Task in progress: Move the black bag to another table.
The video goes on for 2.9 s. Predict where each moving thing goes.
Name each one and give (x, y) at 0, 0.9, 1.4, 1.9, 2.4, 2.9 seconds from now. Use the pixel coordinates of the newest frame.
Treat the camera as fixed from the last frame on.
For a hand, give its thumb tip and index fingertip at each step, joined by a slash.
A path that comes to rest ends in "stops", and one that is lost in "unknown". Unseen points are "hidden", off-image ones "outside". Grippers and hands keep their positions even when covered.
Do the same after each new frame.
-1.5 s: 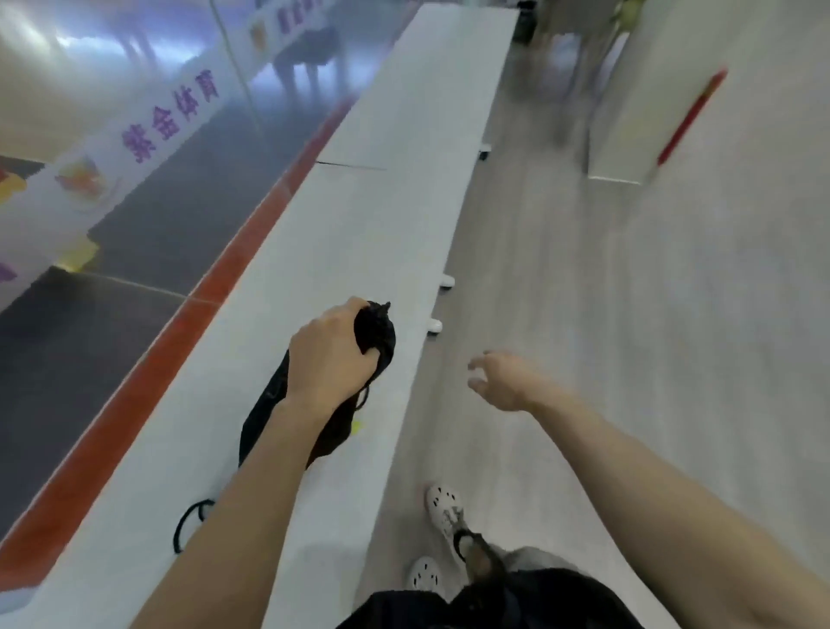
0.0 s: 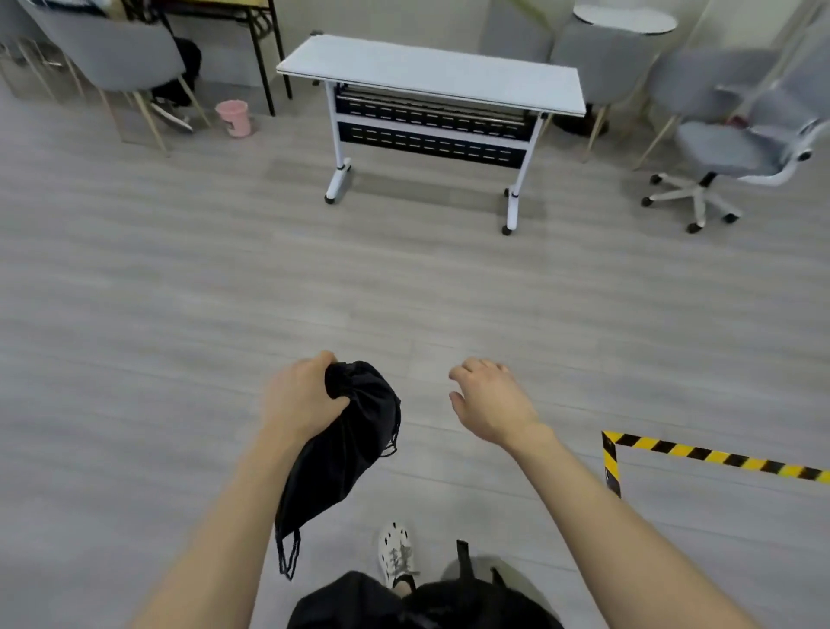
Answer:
black drawstring bag: (340, 441) (288, 141) (299, 67) (303, 5) outside (329, 24)
left hand: (344, 400)/(336, 376) (291, 122)/(287, 112) (303, 52)/(303, 45) outside outside (350, 32)/(355, 32)
right hand: (455, 391)/(457, 380) (355, 129)/(359, 132) (362, 75)/(367, 80) (361, 33)/(364, 37) (362, 21)/(366, 25) (375, 29)/(380, 34)

